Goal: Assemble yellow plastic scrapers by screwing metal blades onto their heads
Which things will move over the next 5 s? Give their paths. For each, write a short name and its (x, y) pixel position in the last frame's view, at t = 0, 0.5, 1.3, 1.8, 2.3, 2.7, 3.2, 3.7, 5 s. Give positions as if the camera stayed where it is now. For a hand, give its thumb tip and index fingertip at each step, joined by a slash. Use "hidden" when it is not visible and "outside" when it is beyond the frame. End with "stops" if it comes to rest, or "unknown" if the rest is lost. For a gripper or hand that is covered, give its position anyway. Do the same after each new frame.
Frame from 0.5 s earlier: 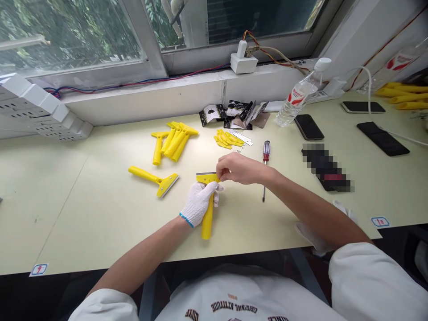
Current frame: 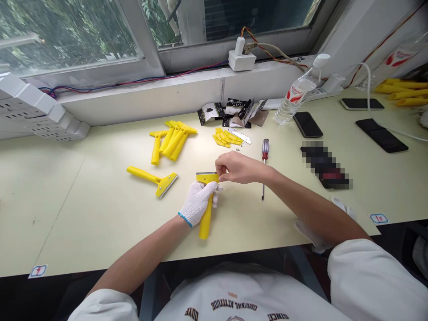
red-handled screwdriver: (264, 163) (264, 163) (245, 141) (242, 144) (243, 153) (245, 158) (247, 161) (243, 162) (241, 158)
right hand: (221, 180)/(224, 178) (261, 148)/(272, 149) (249, 119)/(254, 122) (243, 130)/(249, 129) (235, 158)/(257, 147) (260, 146)/(252, 150) (252, 148)/(257, 150) (246, 151)/(254, 146) (258, 150)/(249, 155)

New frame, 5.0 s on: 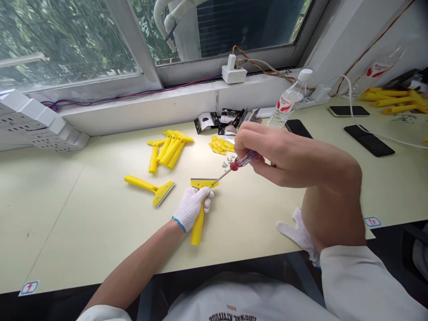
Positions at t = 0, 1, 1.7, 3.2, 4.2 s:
yellow scraper with blade: (199, 210) (198, 210) (198, 210) (206, 204) (200, 205)
red-handled screwdriver: (233, 167) (231, 171) (234, 165) (269, 169) (269, 169)
left hand: (211, 188)/(212, 198) (211, 188)/(210, 197) (210, 189)/(210, 196) (213, 190)/(210, 183) (208, 188)/(208, 191)
right hand: (248, 160)/(240, 164) (241, 165)/(231, 164) (238, 149)/(241, 151) (252, 148)/(257, 146) (238, 154)/(240, 156)

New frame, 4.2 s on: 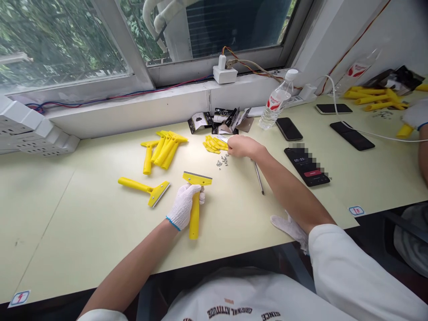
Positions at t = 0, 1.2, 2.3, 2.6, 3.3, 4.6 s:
left hand: (202, 186)/(202, 190) (205, 190)/(205, 199) (205, 188)/(203, 199) (205, 189)/(204, 199) (203, 190)/(193, 175) (202, 188)/(199, 176)
right hand: (231, 152)/(233, 154) (210, 187)/(206, 177) (211, 184)/(208, 186) (208, 187)/(205, 178) (211, 182)/(210, 177) (233, 166)/(227, 166)

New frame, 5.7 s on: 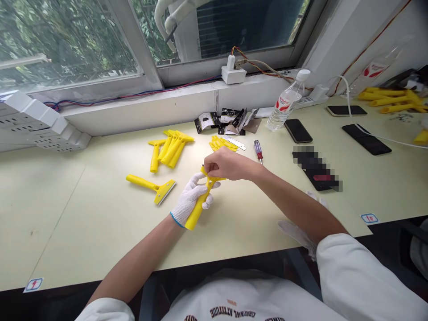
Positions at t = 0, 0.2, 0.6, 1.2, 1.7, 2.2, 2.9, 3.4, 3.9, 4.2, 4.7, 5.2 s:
red-handled screwdriver: (261, 160) (261, 160) (261, 160) (261, 160) (261, 160) (263, 164) (234, 133) (230, 137) (228, 148) (230, 152) (230, 156) (233, 154)
right hand: (214, 173)/(211, 177) (214, 172)/(212, 177) (215, 171)/(212, 177) (212, 177)/(215, 169) (219, 147)/(229, 148) (255, 155)/(260, 156) (229, 120)/(233, 110) (226, 127)/(229, 114) (222, 148)/(230, 133) (234, 141)/(230, 138) (233, 150)/(232, 149) (233, 144)/(237, 143)

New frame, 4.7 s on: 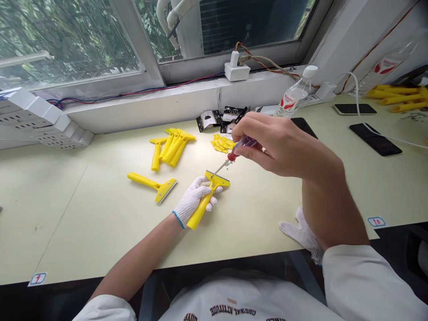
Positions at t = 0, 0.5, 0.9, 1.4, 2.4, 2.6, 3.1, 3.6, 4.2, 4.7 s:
red-handled screwdriver: (232, 156) (236, 154) (240, 154) (242, 157) (238, 157) (237, 156) (235, 156) (238, 157) (238, 141) (261, 161)
left hand: (213, 189)/(210, 181) (214, 189)/(211, 181) (214, 189)/(211, 181) (214, 189)/(211, 181) (214, 190)/(212, 181) (214, 190)/(212, 181) (214, 191)/(214, 182) (216, 191)/(215, 183) (216, 192)/(214, 181) (215, 198)/(215, 185)
right hand: (235, 149)/(235, 148) (236, 144)/(239, 142) (239, 141)/(236, 141) (238, 142)/(242, 145) (236, 145)/(238, 142) (240, 149)/(235, 148) (238, 149)/(237, 147) (246, 149)/(241, 152) (237, 120)/(243, 106) (251, 139)/(256, 141)

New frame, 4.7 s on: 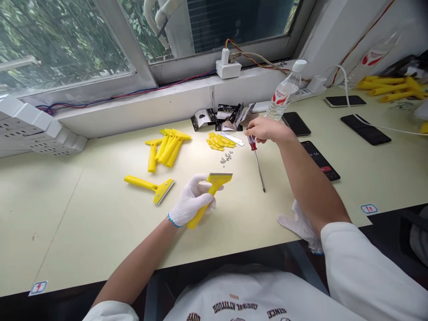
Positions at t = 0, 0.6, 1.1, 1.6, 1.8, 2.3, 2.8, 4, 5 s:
yellow scraper with blade: (207, 196) (199, 192) (143, 186) (131, 188) (132, 190) (130, 196) stops
yellow scraper with blade: (150, 185) (150, 185) (150, 185) (139, 180) (136, 181) (132, 183) stops
red-handled screwdriver: (256, 157) (259, 166) stops
yellow scraper handle: hidden hidden hidden hidden hidden hidden (191, 153) (202, 190) (203, 189)
metal scraper blade: hidden (235, 139) (235, 139) (235, 139) (235, 139) (235, 139) (232, 138) (211, 166) hidden
left hand: (212, 196)/(212, 182) (201, 197)/(212, 192) (146, 190)/(154, 185) (139, 187)/(139, 177) (135, 186)/(136, 173) unknown
right hand: (246, 135)/(251, 137) (243, 147)/(250, 140) (244, 146)/(250, 141) (244, 147)/(250, 141) (244, 147)/(250, 140) (246, 134)/(251, 136) (241, 145)/(240, 144) (224, 171)/(223, 169) (224, 165)/(223, 164)

